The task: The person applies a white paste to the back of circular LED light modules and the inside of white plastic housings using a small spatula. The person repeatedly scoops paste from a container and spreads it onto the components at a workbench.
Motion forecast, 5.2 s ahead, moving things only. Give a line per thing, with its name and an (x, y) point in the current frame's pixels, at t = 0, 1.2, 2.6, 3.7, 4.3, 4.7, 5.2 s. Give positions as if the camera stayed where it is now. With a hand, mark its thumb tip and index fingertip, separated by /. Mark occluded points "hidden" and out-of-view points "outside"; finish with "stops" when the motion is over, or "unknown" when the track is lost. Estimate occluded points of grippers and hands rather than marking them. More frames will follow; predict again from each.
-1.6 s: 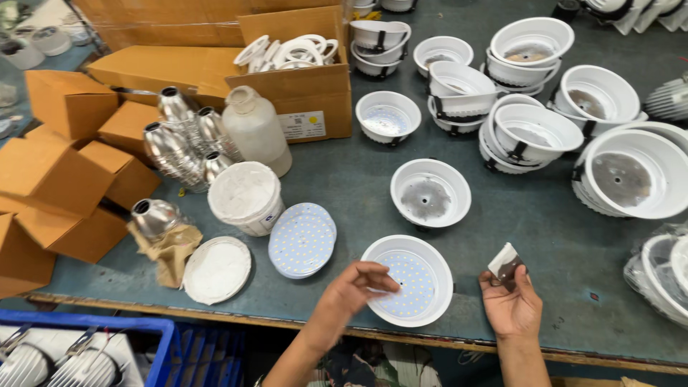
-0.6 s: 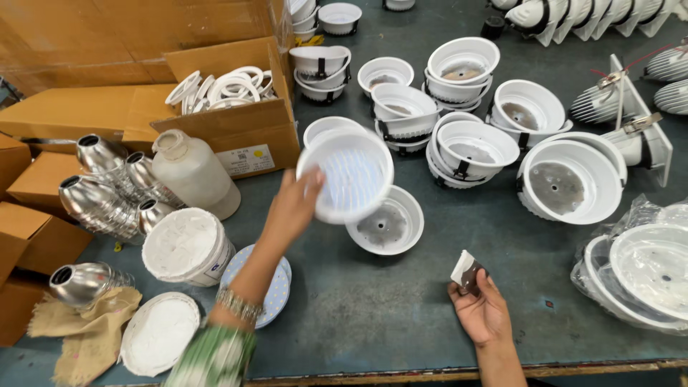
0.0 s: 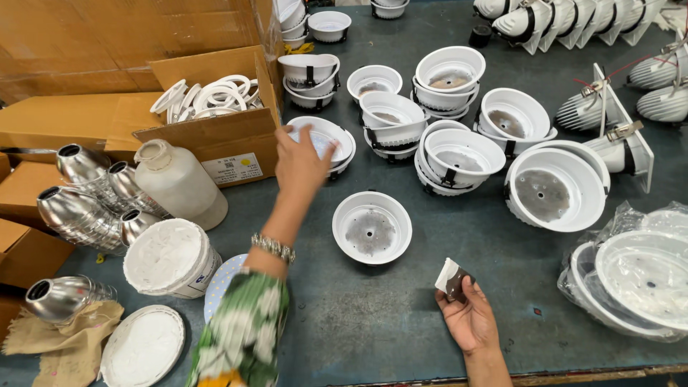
round white plastic housing: (371, 228) (366, 257) (373, 310) (377, 305) (387, 299) (392, 300) (393, 278)
small metal spatula: (453, 279) (450, 274) (380, 284) outside outside (258, 296) (217, 237)
left hand: (338, 142)/(309, 123) (333, 238)/(333, 221) (362, 293)/(363, 270) (364, 283)/(364, 264) (374, 279)/(371, 258) (384, 270)/(380, 249) (390, 272)/(383, 255)
right hand: (469, 274)/(463, 270) (467, 269)/(463, 267) (401, 299)/(380, 292) outside outside (289, 315)/(262, 313) (211, 239)/(210, 231)

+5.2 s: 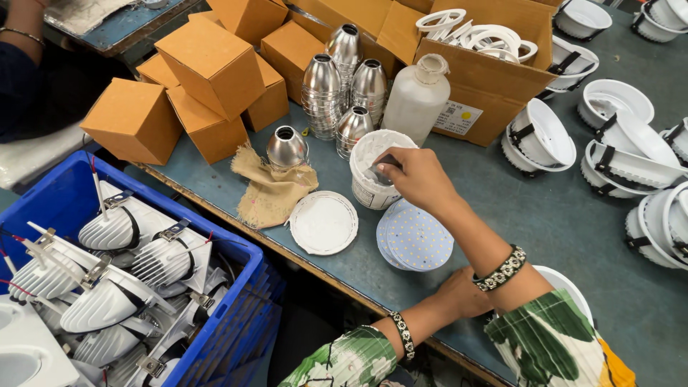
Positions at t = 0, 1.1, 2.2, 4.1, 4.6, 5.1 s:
round white plastic housing: (548, 306) (512, 324) (504, 319) (547, 319) stops
small metal spatula: (385, 167) (437, 130) (514, 321) (557, 317) (553, 317) (546, 329)
left hand: (518, 295)/(511, 274) (498, 291)/(504, 271) (476, 287)/(484, 270) unknown
right hand: (382, 166)/(381, 158) (455, 129)/(449, 123) (514, 346)/(508, 326) (566, 311)/(560, 304) (572, 309)/(563, 300) (555, 335)/(554, 328)

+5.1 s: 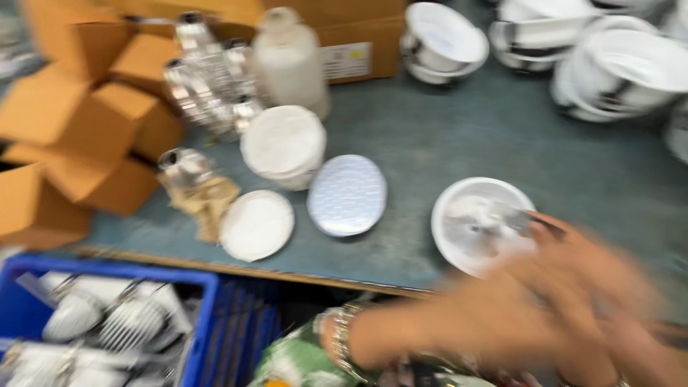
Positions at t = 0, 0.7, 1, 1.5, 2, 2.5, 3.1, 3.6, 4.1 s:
round white plastic housing: (484, 226) (475, 238) (475, 238) (475, 238) (477, 237) (465, 227) (461, 240) (465, 242) (475, 234)
small metal spatula: (527, 223) (469, 222) (455, 235) (463, 215) (487, 234) (486, 222) (463, 226) (471, 257) (485, 221)
left hand: (663, 348)/(671, 312) (434, 209)/(444, 200) (433, 208)/(444, 199) (434, 207)/(445, 198) (436, 208)/(446, 199) (427, 223)/(423, 206) (430, 218)/(433, 204) (429, 219)/(431, 204) (425, 238)/(415, 224)
right hand: (535, 225)/(534, 219) (488, 241)/(478, 222) (471, 261)/(454, 245) (492, 236)/(470, 219) (507, 255)/(484, 239) (501, 237)/(496, 220) (484, 242)/(467, 226) (484, 274)/(474, 258) (495, 236)/(486, 223)

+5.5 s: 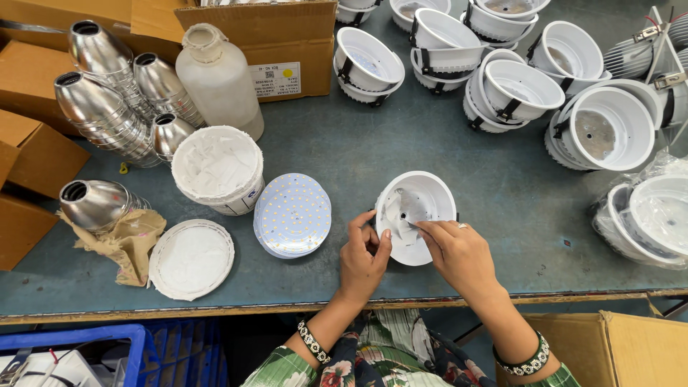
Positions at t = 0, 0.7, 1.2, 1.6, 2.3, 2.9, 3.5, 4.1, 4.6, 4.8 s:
round white plastic housing: (415, 217) (414, 217) (413, 217) (411, 215) (410, 215) (412, 233) (415, 245) stops
small metal spatula: (411, 226) (416, 229) (407, 199) (407, 197) (396, 199) (446, 214) (412, 229) (409, 243) (415, 230) (417, 240)
left hand: (387, 232)/(372, 212) (385, 233)/(370, 212) (385, 233)/(370, 212) (384, 229)/(369, 210) (380, 226)/(366, 209) (386, 280)/(372, 258) (386, 226)/(386, 219) stops
right hand: (422, 234)/(420, 223) (423, 239)/(419, 229) (418, 215)/(413, 201) (420, 210)/(413, 196) (407, 215)/(397, 202) (450, 214)/(446, 206) (429, 248)/(421, 231) (421, 257)/(408, 242) (429, 243)/(421, 231) (434, 248)/(426, 239)

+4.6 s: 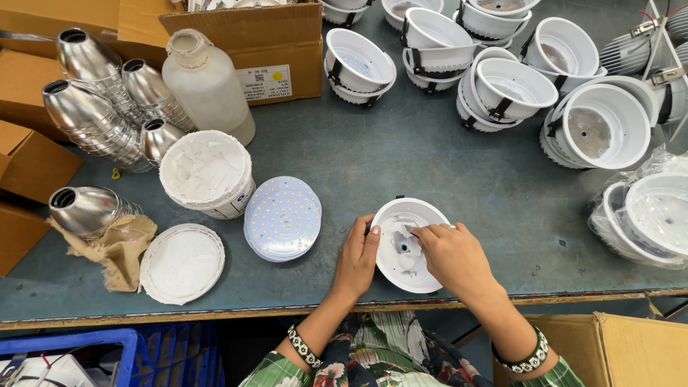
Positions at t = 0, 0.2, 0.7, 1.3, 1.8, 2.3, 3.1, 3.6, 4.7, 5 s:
small metal spatula: (410, 231) (412, 241) (401, 245) (409, 244) (418, 229) (412, 219) (403, 226) (397, 241) (401, 240) (409, 241)
right hand: (423, 243)/(415, 231) (429, 249)/(421, 239) (425, 260)/(404, 246) (432, 253)/(416, 242) (423, 236)/(422, 228) (420, 227)/(416, 218) (412, 238)/(403, 227) (417, 257)/(396, 247) (422, 253)/(406, 246) (432, 249)/(416, 245)

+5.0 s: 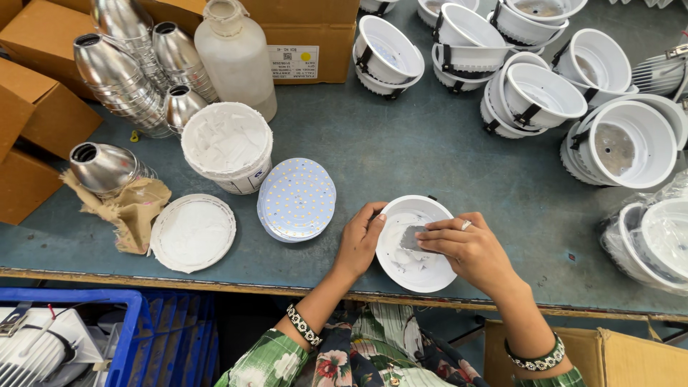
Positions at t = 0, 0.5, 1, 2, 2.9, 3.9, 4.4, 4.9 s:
small metal spatula: (415, 239) (424, 226) (453, 220) (329, 135) (280, 123) (286, 212) (297, 251) (305, 250)
circular LED module: (297, 199) (297, 199) (299, 192) (273, 277) (281, 287) (273, 225) (276, 241) (281, 246)
left hand: (382, 216)/(389, 209) (382, 213)/(389, 207) (338, 215)/(323, 175) (219, 290)/(263, 230) (236, 300)/(269, 243) (228, 249)/(237, 190) (237, 281)/(233, 196) (239, 288)/(235, 199)
right hand: (437, 249)/(422, 243) (448, 238)/(440, 230) (465, 225)/(462, 216) (356, 144)/(342, 128) (280, 127)/(271, 119) (334, 214)/(311, 204) (338, 253)/(316, 252) (346, 261)/(322, 257)

